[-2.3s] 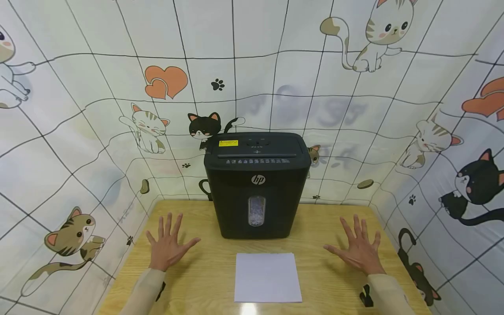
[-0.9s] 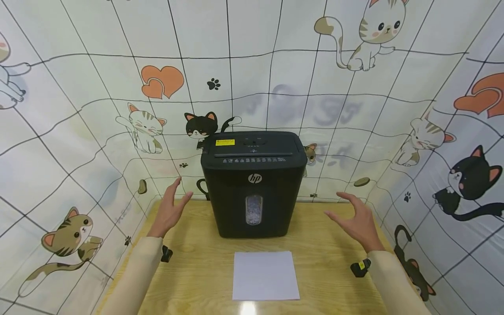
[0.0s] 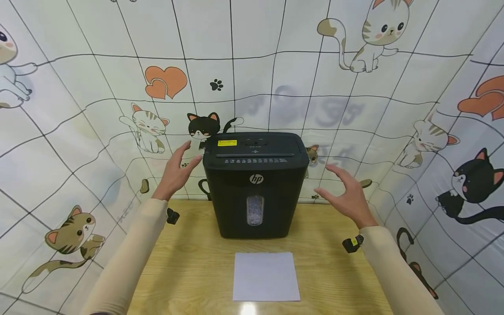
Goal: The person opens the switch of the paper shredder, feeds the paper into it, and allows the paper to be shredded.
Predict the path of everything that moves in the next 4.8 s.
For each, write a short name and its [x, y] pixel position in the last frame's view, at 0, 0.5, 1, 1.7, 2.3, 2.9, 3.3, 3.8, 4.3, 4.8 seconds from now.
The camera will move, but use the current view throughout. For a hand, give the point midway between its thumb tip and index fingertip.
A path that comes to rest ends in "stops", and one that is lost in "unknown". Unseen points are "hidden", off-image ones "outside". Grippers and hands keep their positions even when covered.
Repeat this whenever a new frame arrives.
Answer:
left hand: [197, 148] [215, 137] [235, 132] [256, 129] [260, 131] [259, 136] [259, 138] [260, 137] [259, 136] [262, 130]
right hand: [324, 179] [315, 170] [300, 166] [296, 170] stops

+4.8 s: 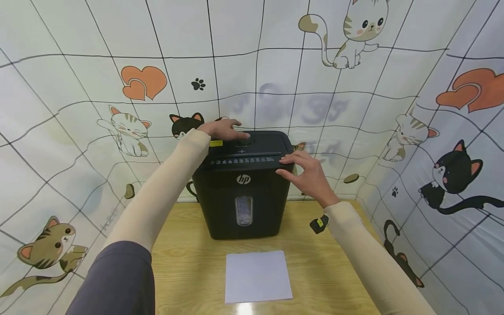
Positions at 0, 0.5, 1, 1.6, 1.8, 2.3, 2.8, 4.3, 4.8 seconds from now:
left hand: [248, 130] [246, 122] [234, 120] [205, 135] [199, 146] [193, 172] [193, 197] [224, 253] [236, 262]
right hand: [282, 168] [283, 169] [287, 170] [299, 167] [302, 171] [305, 186] [304, 205] [281, 252] [278, 260]

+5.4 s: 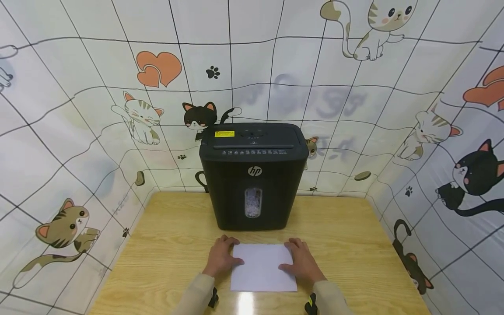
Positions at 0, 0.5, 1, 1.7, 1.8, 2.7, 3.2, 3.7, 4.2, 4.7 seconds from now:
blank white paper sheet: [263, 267] [264, 267] [264, 267] [264, 266] [264, 265] [264, 244] [264, 228] [265, 209] [264, 192] [261, 168]
left hand: [244, 254] [244, 254] [242, 258] [242, 255] [242, 255] [239, 236] [237, 221] [233, 204] [231, 185] [227, 160]
right hand: [285, 255] [285, 255] [287, 251] [292, 252] [292, 251] [296, 235] [298, 220] [301, 201] [303, 183] [304, 159]

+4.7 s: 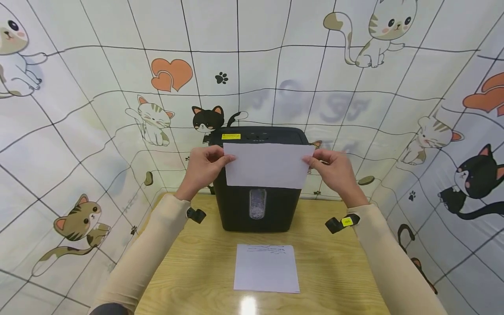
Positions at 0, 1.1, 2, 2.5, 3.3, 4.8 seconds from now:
blank white paper sheet: [266, 165] [264, 126] [260, 128] [259, 131] [259, 134] [258, 146]
left hand: [234, 160] [231, 120] [231, 120] [231, 127] [230, 132] [230, 128]
right hand: [308, 161] [303, 118] [296, 120] [295, 126] [294, 131] [293, 134]

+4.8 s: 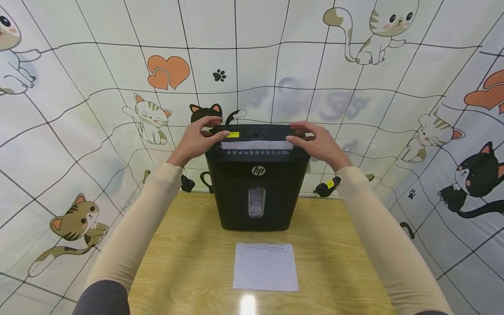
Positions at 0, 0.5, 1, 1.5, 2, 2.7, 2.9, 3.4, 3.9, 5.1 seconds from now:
left hand: [228, 126] [222, 136] [213, 161] [215, 187] [219, 212] [232, 235] [238, 241] [248, 251] [248, 255] [244, 256]
right hand: [292, 132] [301, 141] [308, 160] unknown

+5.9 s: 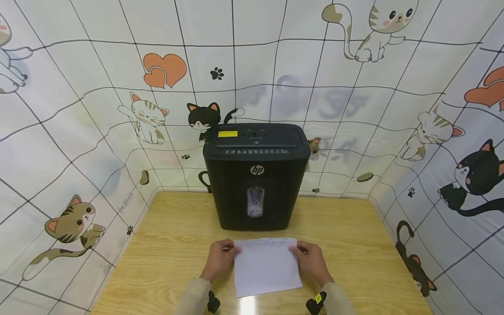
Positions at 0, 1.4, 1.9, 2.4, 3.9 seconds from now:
white paper sheet with handwriting: [267, 264] [260, 227] [259, 213] [257, 196] [262, 127]
left hand: [241, 251] [234, 219] [231, 205] [227, 187] [227, 116]
right hand: [294, 250] [293, 220] [292, 204] [293, 187] [302, 114]

